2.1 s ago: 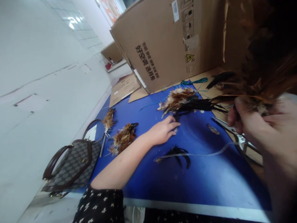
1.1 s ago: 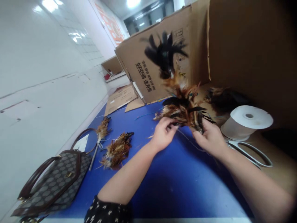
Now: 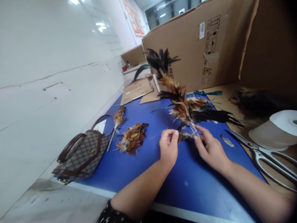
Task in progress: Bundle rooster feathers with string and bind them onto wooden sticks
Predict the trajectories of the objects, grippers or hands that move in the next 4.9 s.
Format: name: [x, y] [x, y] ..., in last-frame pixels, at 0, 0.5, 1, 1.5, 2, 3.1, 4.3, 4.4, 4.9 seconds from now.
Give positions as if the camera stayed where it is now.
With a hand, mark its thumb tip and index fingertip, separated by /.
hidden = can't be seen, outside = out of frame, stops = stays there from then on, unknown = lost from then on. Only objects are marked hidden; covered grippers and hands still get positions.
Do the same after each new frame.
wooden stick with black and brown feathers: [174, 94] [133, 111] [94, 107] [103, 119] [135, 84] [177, 87] [162, 91] [162, 93] [155, 93]
white binding string: [195, 133] [178, 135] [176, 131] [180, 129] [195, 120] [188, 130] [190, 124] [188, 124] [191, 120]
grey-brown feather tuft: [185, 136] [187, 142] stops
left hand: [176, 132]/[176, 132] [162, 124]/[163, 127] [139, 119]/[140, 120] [138, 119]/[140, 121] [157, 121]/[159, 118] [170, 128]/[172, 134] [163, 123]/[164, 128] [161, 123]/[163, 126] [159, 122]/[161, 125]
right hand: [194, 138]/[194, 127] [190, 144]/[186, 132] [196, 139]/[191, 139] [197, 135]/[197, 139] [222, 125]/[215, 122] [196, 135]/[194, 139] [204, 131]/[203, 135] [205, 131]/[204, 135] [208, 129]/[207, 134]

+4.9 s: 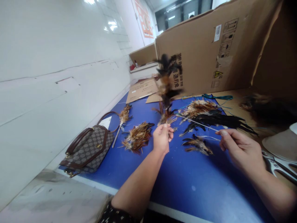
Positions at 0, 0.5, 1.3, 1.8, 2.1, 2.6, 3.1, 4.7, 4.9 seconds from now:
wooden stick with black and brown feathers: [166, 93] [164, 91] [157, 91] [158, 84] [177, 80] [170, 79] [173, 86] [156, 112] [148, 111]
white binding string: [200, 123] [200, 122] [197, 119] [195, 117] [187, 120] [174, 125] [163, 130] [154, 156] [154, 141]
small black feather tuft: hidden hidden [171, 98] [167, 143] stops
left hand: [169, 122]/[169, 126] [168, 122]/[165, 126] [166, 122]/[164, 127] [168, 122]/[169, 125] [179, 127]/[182, 130] [177, 127]/[181, 131] [164, 121]/[163, 124] [162, 118]/[166, 125] [153, 115]/[158, 119]

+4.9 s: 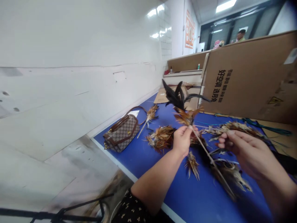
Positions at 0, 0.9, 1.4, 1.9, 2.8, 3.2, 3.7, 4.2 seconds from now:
wooden stick with black and brown feathers: [188, 119] [172, 112] [192, 121] [199, 123] [209, 125] [205, 124] [206, 124] [211, 123]
white binding string: [214, 152] [260, 154] [293, 156] [293, 156] [293, 156] [293, 156] [285, 156] [285, 158]
fluffy reddish-brown feather tuft: [200, 140] [200, 140] [203, 141] [228, 129] [217, 128] [212, 126] [209, 125] [213, 125]
left hand: [194, 125]/[195, 129] [176, 119]/[176, 121] [197, 129]/[195, 132] [204, 133]/[201, 137] [213, 139]/[209, 143] [208, 135]/[203, 141] [207, 136]/[202, 143] [210, 138]/[208, 142]

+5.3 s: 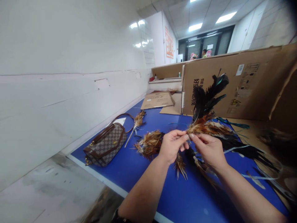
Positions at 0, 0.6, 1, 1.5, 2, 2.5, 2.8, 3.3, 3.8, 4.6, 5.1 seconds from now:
wooden stick with black and brown feathers: [197, 123] [200, 120] [200, 121] [204, 121] [204, 120] [205, 122] [205, 121] [198, 118] [197, 118] [197, 117] [199, 117]
white binding string: [237, 147] [243, 150] [251, 151] [252, 150] [252, 150] [252, 150] [257, 151] [260, 151] [260, 150] [256, 150] [266, 155]
left hand: [191, 136]/[187, 135] [192, 136]/[193, 136] [191, 137]/[196, 138] [192, 139]/[197, 138] [194, 138]/[193, 133] [195, 137]/[194, 134] [196, 136]/[191, 132] [195, 135]/[189, 132] [196, 134]/[189, 133] [195, 134]/[188, 134] [198, 133]/[191, 134]
right hand: [190, 136]/[192, 143] [193, 133]/[194, 140] [193, 134]/[193, 141] [196, 132]/[197, 143] [196, 132]/[197, 143] [199, 133]/[205, 144] [198, 132]/[207, 141] [196, 130]/[201, 140] [195, 130]/[197, 139] [195, 134]/[192, 140] [197, 133]/[193, 137]

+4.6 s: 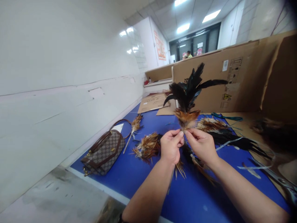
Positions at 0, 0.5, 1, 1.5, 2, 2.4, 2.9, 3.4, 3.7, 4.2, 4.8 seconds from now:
wooden stick with black and brown feathers: [186, 116] [188, 116] [191, 115] [192, 116] [191, 115] [182, 123] [183, 126] [183, 123] [187, 120] [193, 118] [194, 120]
white binding string: [230, 142] [233, 143] [238, 142] [240, 141] [243, 145] [238, 144] [235, 144] [235, 144] [237, 144] [240, 147] [243, 146]
fluffy reddish-brown feather tuft: [186, 118] [188, 119] [191, 117] [192, 118] [191, 118] [183, 125] [183, 128] [183, 125] [186, 122] [191, 121] [193, 122]
left hand: [185, 132]/[180, 133] [187, 131]/[182, 133] [191, 131]/[186, 130] [191, 132]/[187, 130] [191, 134]/[186, 133] [185, 140]/[187, 146] [184, 143]/[184, 149] [184, 139]/[185, 148] [184, 137]/[187, 141] [189, 140]/[190, 131] [195, 140]/[196, 146]
right hand: [185, 133]/[184, 138] [187, 131]/[185, 136] [190, 129]/[190, 137] [190, 129]/[191, 137] [189, 131]/[191, 140] [183, 137]/[186, 147] [183, 140]/[184, 146] [183, 137]/[183, 140] [185, 133]/[185, 138] [187, 129]/[187, 135] [194, 132]/[198, 141]

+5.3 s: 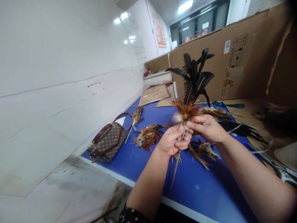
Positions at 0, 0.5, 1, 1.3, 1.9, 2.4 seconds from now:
wooden stick with black and brown feathers: [187, 110] [183, 107] [188, 103] [189, 105] stops
fluffy reddish-brown feather tuft: [186, 112] [182, 109] [187, 106] stops
left hand: [185, 127]/[191, 132] [185, 122]/[186, 126] [185, 121]/[187, 124] [189, 121]/[191, 129] [192, 124]/[186, 128] [193, 122]/[183, 126]
right hand: [187, 124]/[188, 130] [184, 119]/[184, 123] [181, 117]/[184, 125] [186, 118]/[188, 128] [186, 119]/[186, 126] [186, 119]/[186, 126]

